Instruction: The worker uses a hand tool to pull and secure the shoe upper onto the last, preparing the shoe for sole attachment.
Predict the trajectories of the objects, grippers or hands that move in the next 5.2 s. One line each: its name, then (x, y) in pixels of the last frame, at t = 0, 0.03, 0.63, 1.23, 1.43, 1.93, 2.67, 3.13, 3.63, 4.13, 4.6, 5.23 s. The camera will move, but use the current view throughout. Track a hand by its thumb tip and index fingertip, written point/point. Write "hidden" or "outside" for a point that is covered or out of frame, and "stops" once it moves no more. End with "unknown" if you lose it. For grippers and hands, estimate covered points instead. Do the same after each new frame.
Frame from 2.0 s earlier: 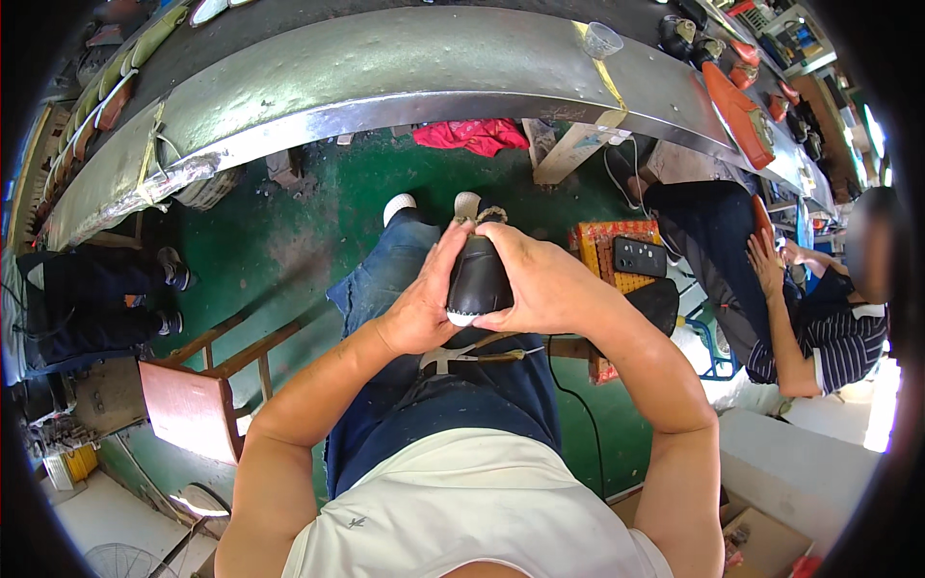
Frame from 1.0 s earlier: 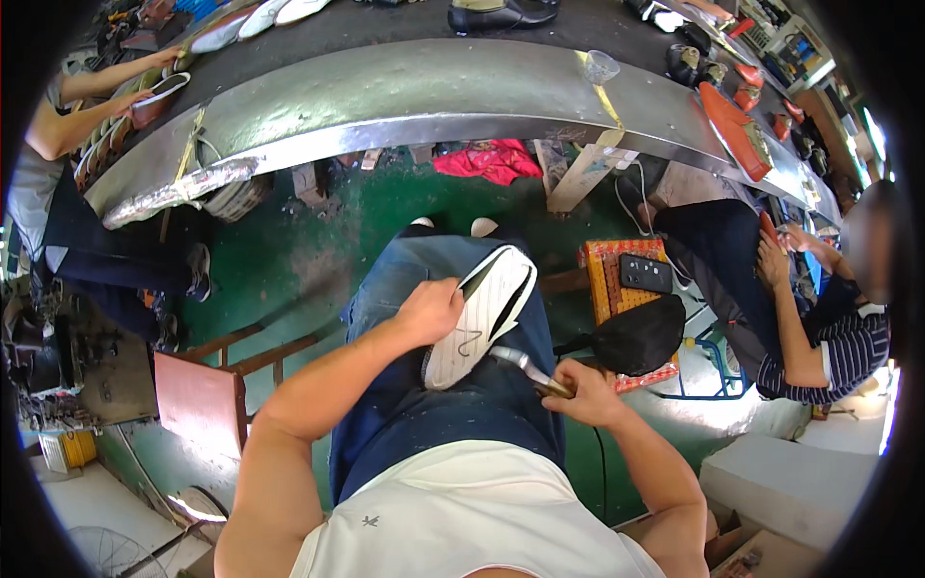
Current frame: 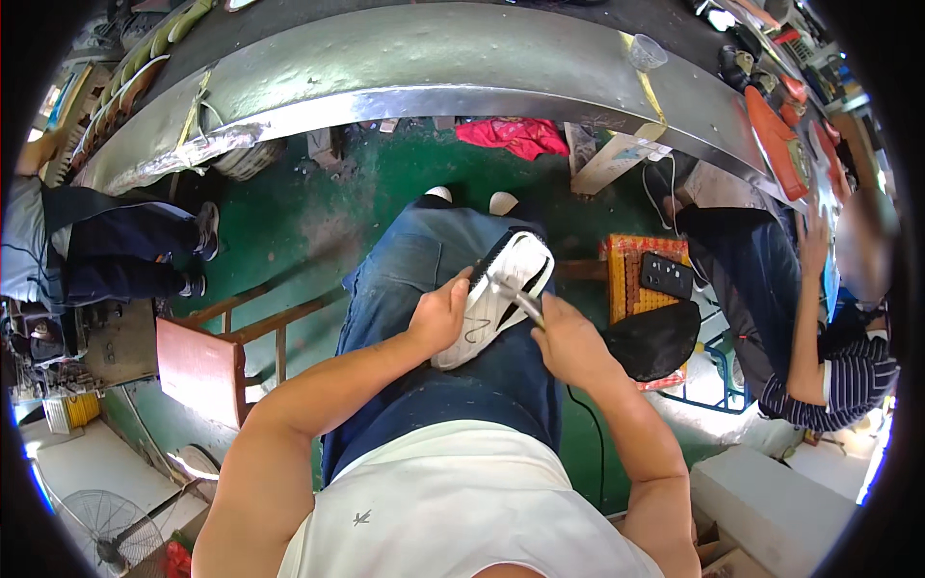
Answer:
black leather shoe on a last: (494, 299) (496, 298) (504, 297) (500, 285) (498, 277) (504, 299) (503, 301) (499, 298) (505, 295) (504, 297) (503, 301) (484, 279)
metal lasting pliers: (520, 301) (520, 295) (531, 282) (575, 302) (584, 308) (529, 337) (518, 325) (524, 315) (533, 327) (522, 285) (523, 318) (521, 339)
left hand: (464, 283)/(468, 272) (466, 285)/(470, 269) (488, 320)/(505, 280) (452, 333)/(463, 254) (497, 289)/(503, 178) (476, 319)/(473, 306) (474, 307)/(470, 280) (493, 310)/(477, 266) (494, 309)/(505, 264) (497, 313)/(487, 269) (485, 356)/(472, 289) (448, 264)/(477, 256)
right hand: (528, 334)/(538, 317) (531, 329)/(541, 312) (539, 298)/(548, 294) (568, 325)/(558, 332) (578, 331)/(565, 333) (545, 366)/(544, 342) (542, 344)/(555, 337) (550, 319)/(556, 307) (530, 330)/(527, 341) (535, 291)/(548, 300) (529, 334)/(545, 339) (538, 350)/(552, 328)

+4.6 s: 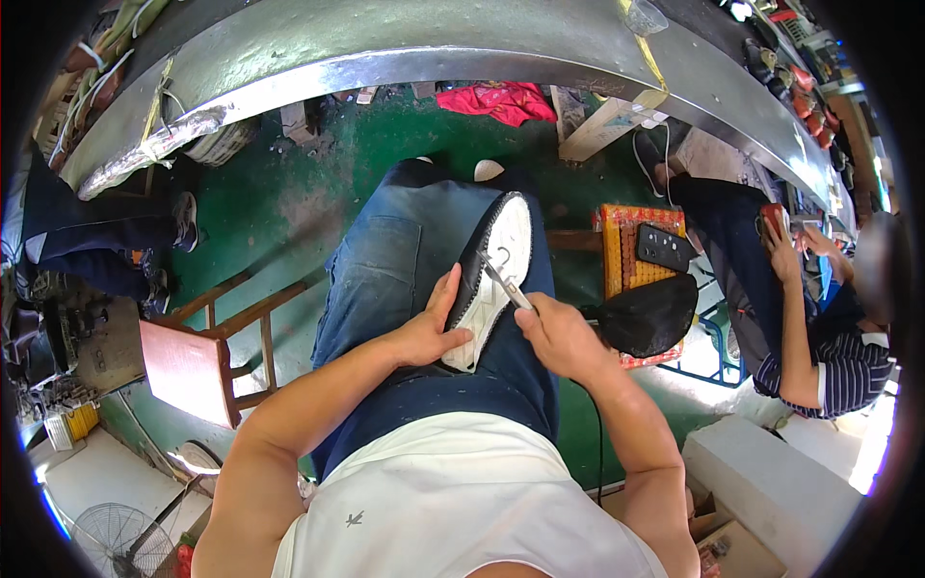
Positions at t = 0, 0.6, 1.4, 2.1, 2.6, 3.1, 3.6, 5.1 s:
black leather shoe on a last: (487, 279) (462, 258) (480, 136) outside outside stops
metal lasting pliers: (510, 290) (510, 311) (508, 335) (508, 335) (508, 335) (508, 335) (508, 335) (489, 268)
black leather shoe on a last: hidden hidden outside outside outside outside outside (369, 284)
black leather shoe on a last: hidden hidden outside outside outside outside (241, 35) (241, 35)
left hand: (470, 338)/(453, 267) (422, 246)/(455, 233) (420, 75)/(487, 114) outside outside outside (188, 83)/(181, 68) (360, 257)/(336, 174)
right hand: (516, 314)/(533, 318) (526, 331)/(541, 305) (551, 144)/(513, 117) (684, 77)/(704, 69) (659, 1)/outside outside outside (458, 352)/(448, 326)

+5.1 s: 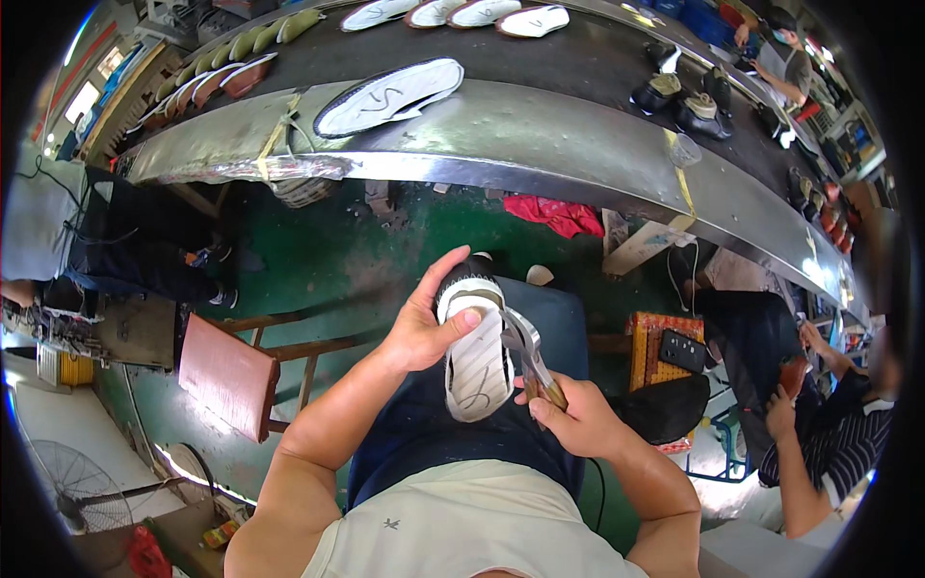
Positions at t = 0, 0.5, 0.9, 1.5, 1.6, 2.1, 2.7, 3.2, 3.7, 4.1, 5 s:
metal lasting pliers: (532, 361) (539, 352) (516, 334) (543, 301) (519, 312) (565, 351) (544, 399) (537, 400) (554, 377) (556, 388) (545, 392)
black leather shoe on a last: (474, 341) (480, 348) (469, 339) (478, 336) (476, 337) (510, 354) (542, 375) (535, 371) (538, 360) stops
left hand: (477, 318)/(463, 252) (473, 305)/(475, 272) (456, 296)/(465, 268) (471, 291)/(473, 268) (469, 299)/(471, 271) (476, 369)/(482, 327) (502, 412)/(509, 355) (508, 362)/(517, 355) (509, 356)/(509, 339) (523, 379)/(543, 350) (500, 416)/(503, 345)
right hand: (533, 403)/(525, 385) (519, 359)/(514, 372) (504, 343)/(513, 333) (517, 310)/(519, 309) (508, 320)/(522, 320) (530, 370)/(530, 363) (575, 422)/(578, 393) (568, 418)/(573, 409) (568, 395)/(575, 372) (575, 406)/(581, 397) (558, 404)/(560, 408)

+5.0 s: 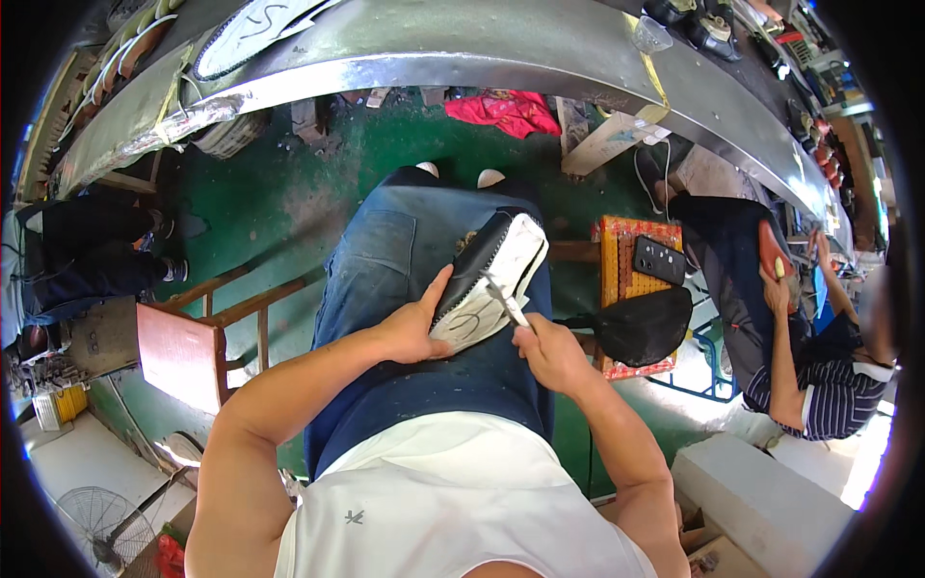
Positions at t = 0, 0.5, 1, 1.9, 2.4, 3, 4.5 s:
metal lasting pliers: (510, 305) (568, 307) (516, 306) (504, 282) (533, 297) (513, 253) (496, 334)
black leather shoe on a last: (488, 282) (483, 253) (488, 286) (477, 280) (482, 280) (481, 290) (484, 290)
left hand: (449, 351)/(443, 267) (482, 283)/(476, 195) (465, 282)/(463, 272) (473, 253)/(472, 232) (478, 263)/(500, 237) (490, 267)/(486, 243) (490, 274)/(478, 253)
right hand: (513, 334)/(518, 335) (555, 336)/(547, 326) (530, 339)/(529, 309) (506, 313)/(506, 313) (531, 316)/(517, 327) (522, 284)/(528, 296) (500, 363)/(512, 359)

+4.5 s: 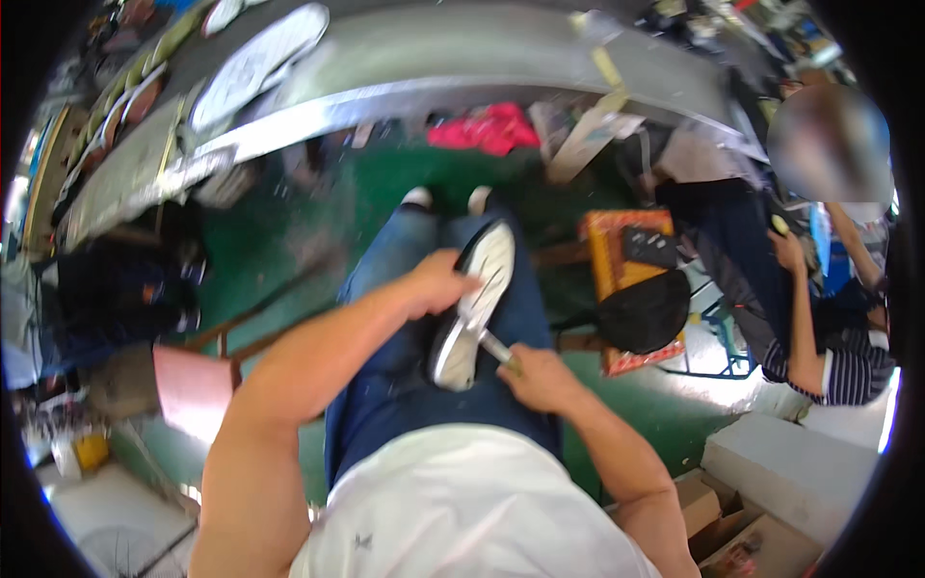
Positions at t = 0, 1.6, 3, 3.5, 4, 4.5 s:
metal lasting pliers: (491, 342) (492, 311) (539, 265) (517, 311) (480, 316) (473, 267)
black leather shoe on a last: (474, 303) (467, 298) outside stops
black leather shoe on a last: (259, 66) (259, 66) (271, 56) (283, 99) (422, 306) (431, 297)
left hand: (477, 286)/(465, 270) (452, 349)/(434, 296) (311, 47)/(304, 20) (301, 130)/(295, 45) (420, 267)/(418, 223) (420, 247)/(424, 216)
right hand: (498, 370)/(511, 364) (501, 327)/(497, 341) (553, 259)/(531, 279) (516, 335)/(503, 335) (486, 363)/(476, 346) (477, 300)/(482, 299)

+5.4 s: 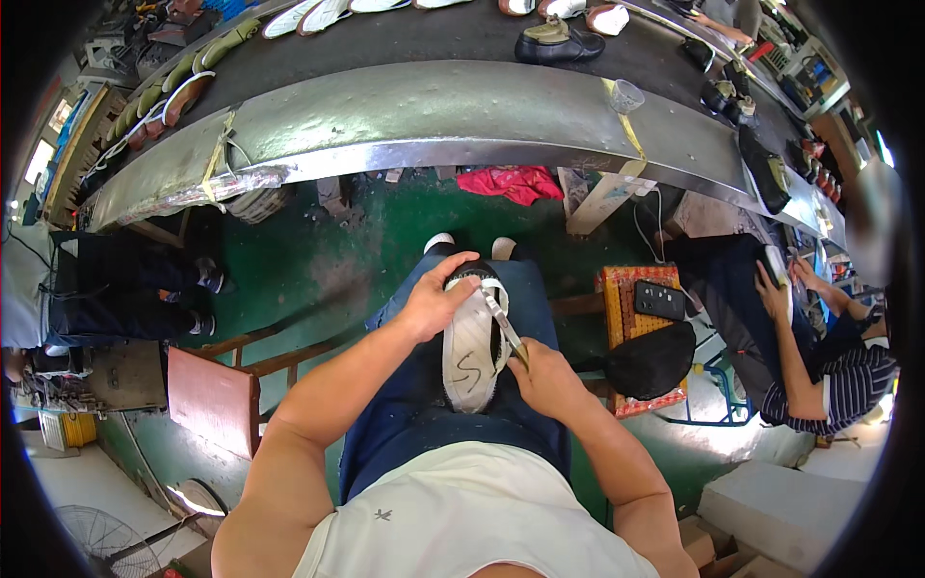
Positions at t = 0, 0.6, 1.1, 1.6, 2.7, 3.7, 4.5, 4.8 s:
metal lasting pliers: (506, 327) (550, 267) (531, 278) (535, 244) (562, 253) (508, 285) (539, 321) (549, 316)
black leather shoe on a last: (558, 43) (558, 43) (558, 43) (559, 36) (595, 53) (595, 53) (595, 53) hidden
black leather shoe on a last: (473, 340) (477, 327) (493, 271) (493, 271) (493, 271) (472, 322) (485, 338) (495, 334)
brown shoe with white insole: (517, 6) (517, 6) (517, 6) (517, 6) (535, 15) (317, 106) stops
left hand: (477, 282)/(478, 259) (475, 299)/(482, 273) (568, 51)/(542, 26) (520, 24)/(522, 38) (518, 1)/(518, 13) (470, 302)/(451, 292) (479, 289)/(469, 303) (476, 310)/(490, 298)
right hand: (514, 364)/(521, 352) (537, 308)/(548, 304) (515, 302)/(528, 301) (525, 263)/(535, 270) (540, 256)/(556, 276) (493, 328)/(508, 318) (511, 354)/(522, 344) (521, 351)/(530, 343)

